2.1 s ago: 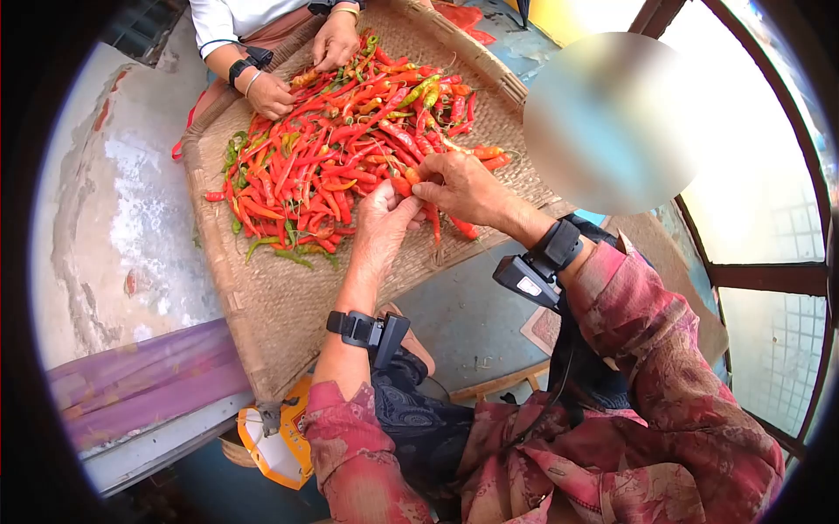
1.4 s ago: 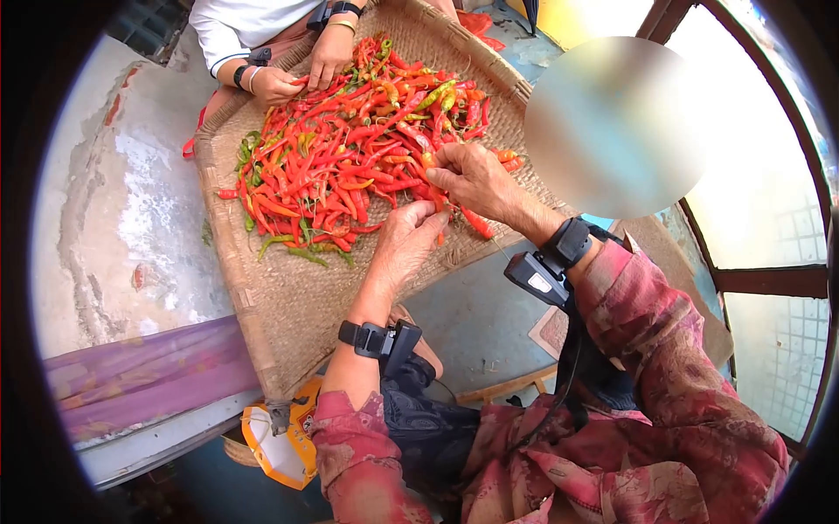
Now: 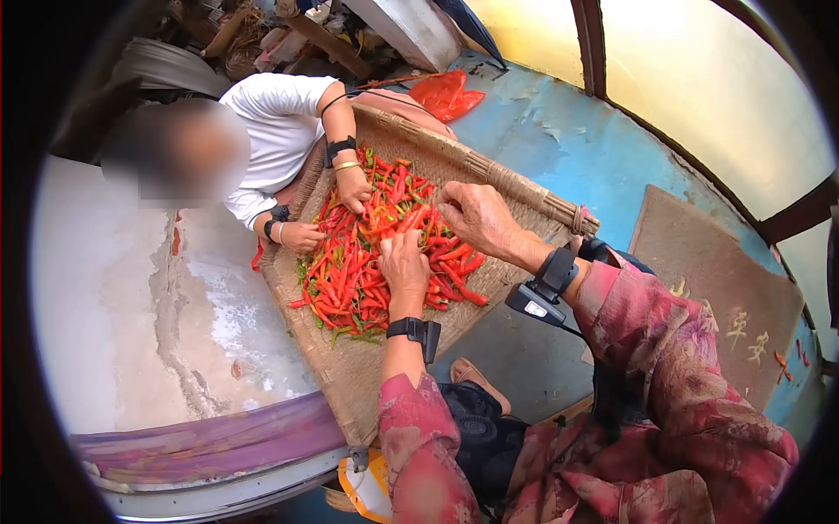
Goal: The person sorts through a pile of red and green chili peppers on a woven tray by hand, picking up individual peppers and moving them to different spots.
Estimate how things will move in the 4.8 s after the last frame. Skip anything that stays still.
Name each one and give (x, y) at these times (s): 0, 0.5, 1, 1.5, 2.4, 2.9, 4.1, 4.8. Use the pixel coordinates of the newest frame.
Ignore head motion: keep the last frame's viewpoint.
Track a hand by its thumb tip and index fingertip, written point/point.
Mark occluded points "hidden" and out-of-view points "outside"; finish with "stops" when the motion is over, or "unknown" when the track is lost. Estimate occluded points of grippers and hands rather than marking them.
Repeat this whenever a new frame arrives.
left hand: (416, 257)/(415, 237) (417, 314)/(412, 296) (423, 317)/(413, 298) (397, 298)/(390, 279) (379, 281)/(391, 278) (373, 289)/(386, 288) (387, 292)/(382, 282) (356, 276)/(366, 271)
right hand: (443, 207)/(448, 205) (466, 274)/(469, 267) (470, 303)/(467, 293) (418, 243)/(410, 223) (400, 270)/(395, 242) (378, 288)/(386, 276) (448, 262)/(451, 255) (423, 273)/(421, 262)

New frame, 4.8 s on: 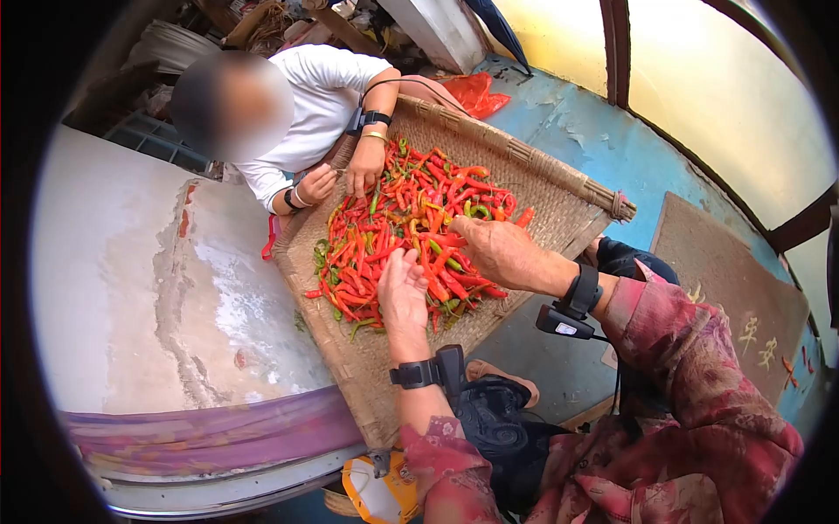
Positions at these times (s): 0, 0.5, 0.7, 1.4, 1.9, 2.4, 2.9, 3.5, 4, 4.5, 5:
curved yellow-orange chili pepper: hidden hidden hidden hidden hidden (423, 267) (423, 267) (394, 270) (355, 269) (357, 266) (359, 262)
red chili pepper: hidden hidden hidden hidden hidden (408, 294) (348, 282) hidden hidden hidden hidden
left hand: (393, 254)/(402, 250) (364, 265)/(374, 264) (428, 267)/(405, 262) (381, 261)/(377, 258) (451, 262)/(429, 246) (414, 300)/(409, 293) (362, 280)/(339, 278) (393, 287)/(396, 281) (353, 282)/(347, 279) (363, 281)/(364, 274) (418, 284)/(407, 277)
right hand: (472, 249)/(470, 237) (464, 268)/(457, 247) (472, 265)/(467, 251) (482, 264)/(478, 254) (476, 284)/(476, 270) (495, 274)/(498, 269) (469, 294)/(456, 275) (459, 283)/(451, 272) (426, 264)/(438, 273) (432, 269)/(437, 270) (433, 274)/(449, 268)

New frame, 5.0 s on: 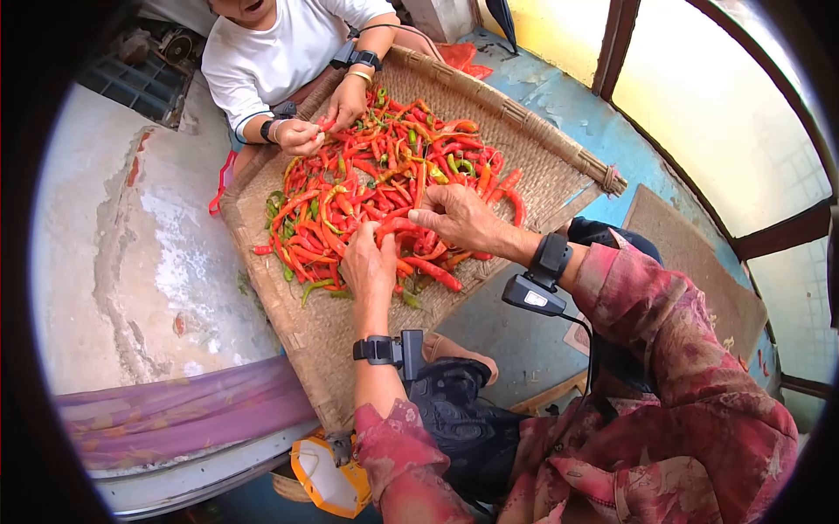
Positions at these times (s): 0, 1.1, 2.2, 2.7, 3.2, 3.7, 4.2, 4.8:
yellow-green chili pepper: hidden hidden hidden hidden hidden hidden (421, 185) (423, 207)
long red chili pepper: hidden hidden (369, 227) (320, 217) hidden hidden hidden hidden
left hand: (391, 237)/(379, 228) (399, 222)/(402, 214) (380, 233)/(381, 236) (321, 217)/(326, 214) (410, 229)/(416, 233) (391, 244)/(381, 244) (338, 237)/(337, 234) (343, 233)/(347, 234)
right hand: (415, 222)/(433, 218) (419, 236)/(430, 234) (427, 256)/(437, 251) (433, 229)/(442, 227) (422, 219)/(432, 222) (420, 226)/(428, 227) (424, 218)/(430, 220) (452, 242)/(462, 231)

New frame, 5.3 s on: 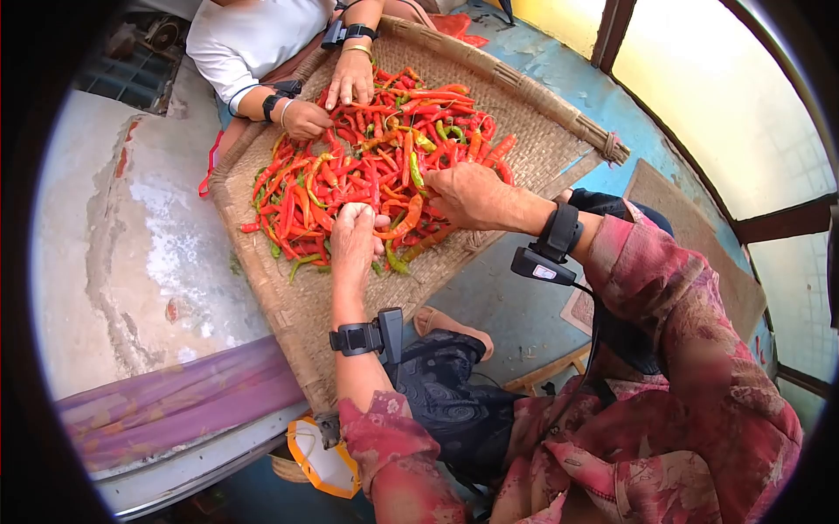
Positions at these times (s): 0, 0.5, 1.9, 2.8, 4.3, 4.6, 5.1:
left hand: (367, 206)/(376, 213) (400, 211)/(388, 215) (310, 195)/(309, 199) (357, 177)/(350, 179) (431, 177)/(439, 190) (429, 181)/(435, 194) (306, 190)/(288, 191)
right hand: (440, 203)/(446, 193) (416, 173)/(425, 176) (426, 159)/(424, 151) (428, 161)/(428, 157) (415, 165)/(428, 179) (423, 177)/(435, 190) (438, 138)/(444, 157)

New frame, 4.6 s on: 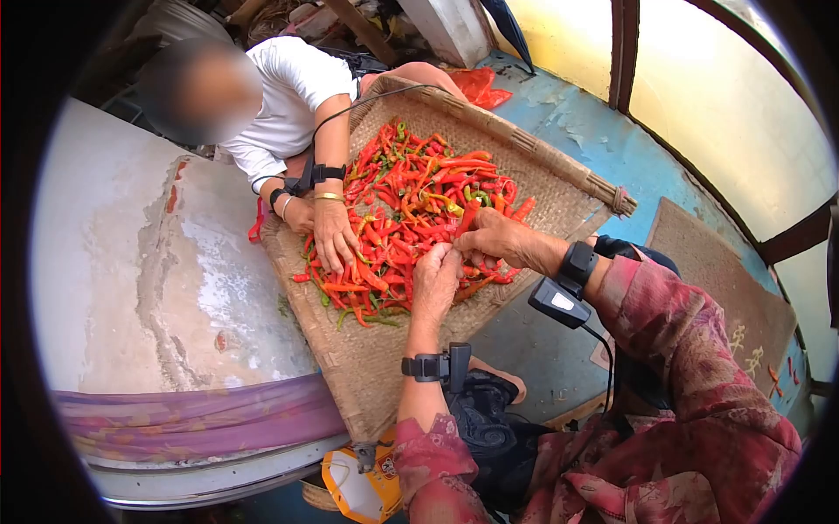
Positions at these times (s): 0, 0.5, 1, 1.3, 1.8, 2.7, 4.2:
light green chili pepper: hidden hidden hidden hidden (485, 240) (486, 218) (403, 228)
left hand: (457, 246)/(464, 256) (354, 251)/(338, 250) (393, 237)/(399, 235) (435, 257)/(426, 254) (415, 254)/(408, 254) (501, 244)/(496, 246) (412, 235)/(407, 230)
right hand: (453, 242)/(464, 253) (464, 209)/(469, 225) (457, 221)/(464, 238) (461, 210)/(466, 226) (466, 204)/(474, 218) (480, 172)/(484, 187) (473, 220)/(484, 229)

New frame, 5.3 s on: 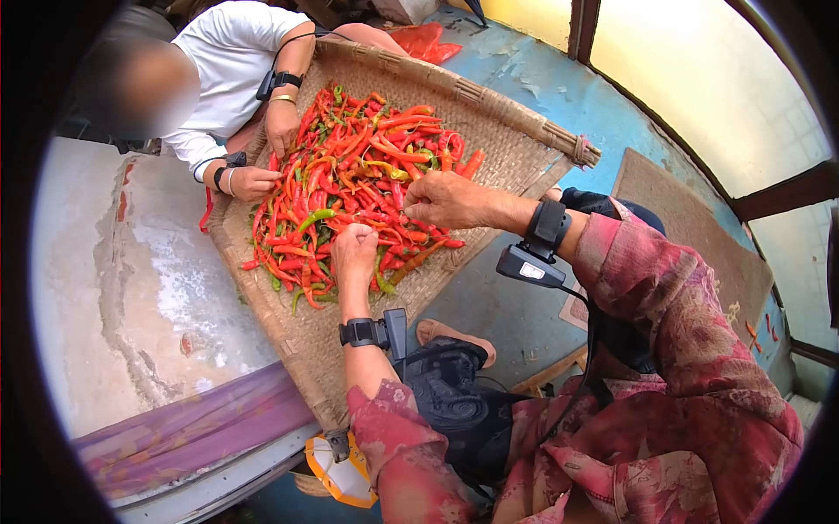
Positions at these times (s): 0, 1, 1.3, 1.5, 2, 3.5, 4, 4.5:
left hand: (375, 235)/(361, 232) (376, 224)/(369, 205) (397, 214)/(393, 210) (386, 200)/(386, 198) (302, 226)/(301, 217) (347, 212)/(347, 208) (414, 209)/(418, 217) (408, 157)/(394, 139)
right hand: (410, 212)/(411, 210) (407, 222)/(408, 218) (414, 213)/(414, 210) (414, 214)/(414, 211) (412, 207)/(412, 203) (400, 193)/(416, 196) (402, 194)/(413, 193) (421, 148)/(429, 162)

